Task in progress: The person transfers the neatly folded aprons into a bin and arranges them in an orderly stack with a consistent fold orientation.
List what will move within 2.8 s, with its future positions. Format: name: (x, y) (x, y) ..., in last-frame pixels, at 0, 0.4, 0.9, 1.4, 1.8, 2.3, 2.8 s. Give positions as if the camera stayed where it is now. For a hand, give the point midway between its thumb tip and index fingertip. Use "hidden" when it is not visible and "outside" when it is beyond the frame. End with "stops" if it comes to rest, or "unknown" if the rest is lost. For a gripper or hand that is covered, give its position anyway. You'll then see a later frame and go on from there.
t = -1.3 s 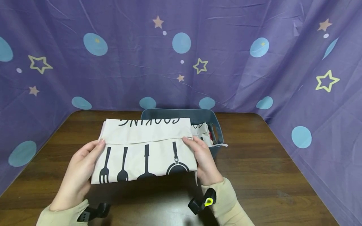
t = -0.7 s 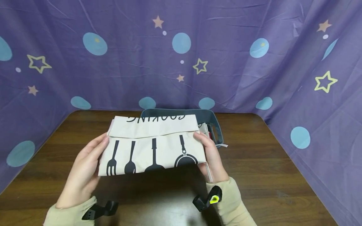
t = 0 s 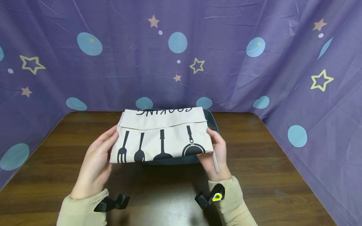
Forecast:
folded white apron with black utensil print: (162, 134) (166, 132) (170, 130) (172, 127) (173, 126) (175, 126) (175, 129)
left hand: (115, 129) (122, 125) (127, 124) (129, 121) (133, 119) (136, 115) (139, 115)
right hand: (199, 126) (201, 125) (204, 124) (204, 121) stops

